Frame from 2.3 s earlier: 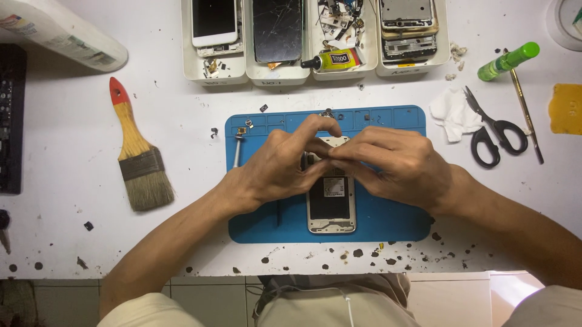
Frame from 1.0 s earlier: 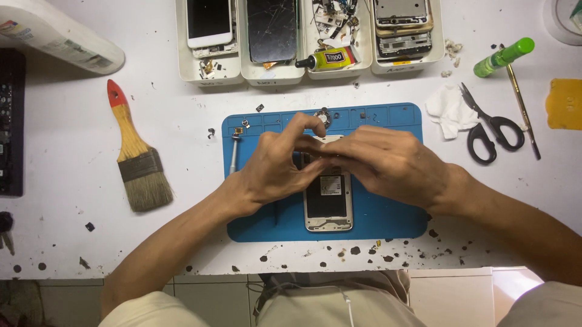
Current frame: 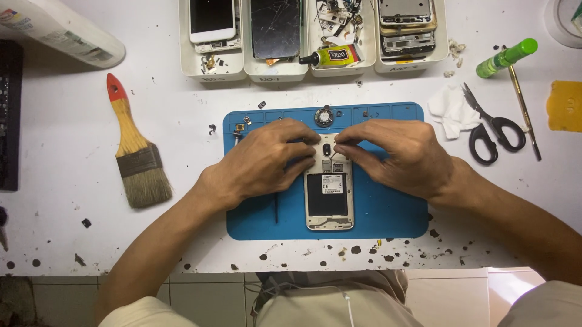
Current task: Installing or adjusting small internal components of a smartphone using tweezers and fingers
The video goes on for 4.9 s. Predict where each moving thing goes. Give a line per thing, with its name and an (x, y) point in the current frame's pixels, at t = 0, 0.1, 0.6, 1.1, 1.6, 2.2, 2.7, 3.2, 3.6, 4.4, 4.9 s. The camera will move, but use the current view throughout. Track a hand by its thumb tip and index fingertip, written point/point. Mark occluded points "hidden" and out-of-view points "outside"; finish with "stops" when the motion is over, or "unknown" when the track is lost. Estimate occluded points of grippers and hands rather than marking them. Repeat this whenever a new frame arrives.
black tweezers: (276, 205) (276, 205) (276, 205) (276, 205) (276, 205) (276, 205) (276, 205) (276, 205) (276, 205) (285, 151) (241, 137)
left hand: (313, 160)/(316, 156) (313, 160)/(316, 156) (313, 159)/(316, 155) (314, 159)/(315, 155) (317, 148)/(330, 137) (314, 132)/(324, 127) (329, 158)/(341, 127) (299, 132)/(307, 135) (273, 181)/(274, 179) (276, 149)/(280, 148) (254, 146)/(260, 137)
right hand: (342, 147)/(337, 138) (342, 148)/(337, 139) (342, 146)/(337, 139) (343, 147)/(338, 139) (336, 148)/(334, 144) (330, 154)/(325, 151) (328, 159)/(327, 155) (337, 154)/(334, 145) (332, 162)/(342, 149) (336, 152)/(336, 144) (338, 151)/(335, 143)

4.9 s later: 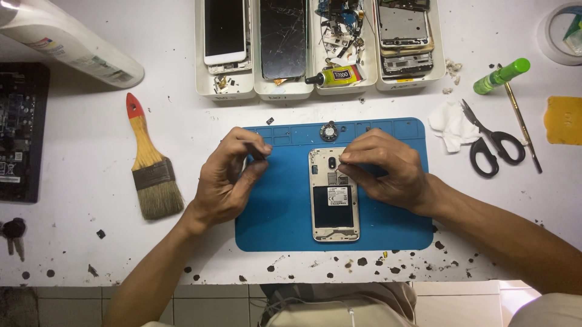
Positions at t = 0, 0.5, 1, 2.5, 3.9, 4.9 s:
black tweezers: (256, 154) (289, 165) (300, 172) (303, 173) stops
left hand: (263, 161)/(269, 153) (281, 172)/(283, 167) (291, 178)/(297, 170) (295, 179)/(304, 175) stops
right hand: (342, 165)/(340, 158) (341, 162)/(340, 155) (341, 164)/(340, 157) (340, 165)/(338, 160) (337, 172)/(334, 166) (338, 172)/(334, 170)

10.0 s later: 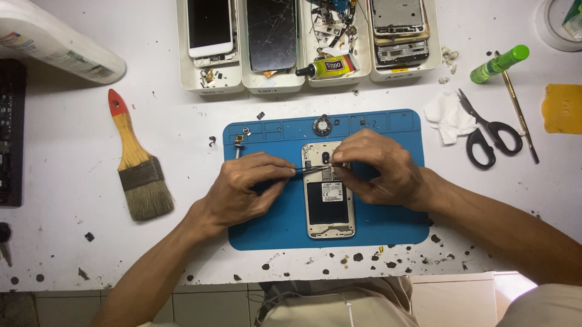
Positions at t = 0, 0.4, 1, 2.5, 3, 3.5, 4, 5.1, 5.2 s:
right hand: (335, 167)/(332, 157) (337, 167)/(333, 159) (335, 167)/(328, 169) stops

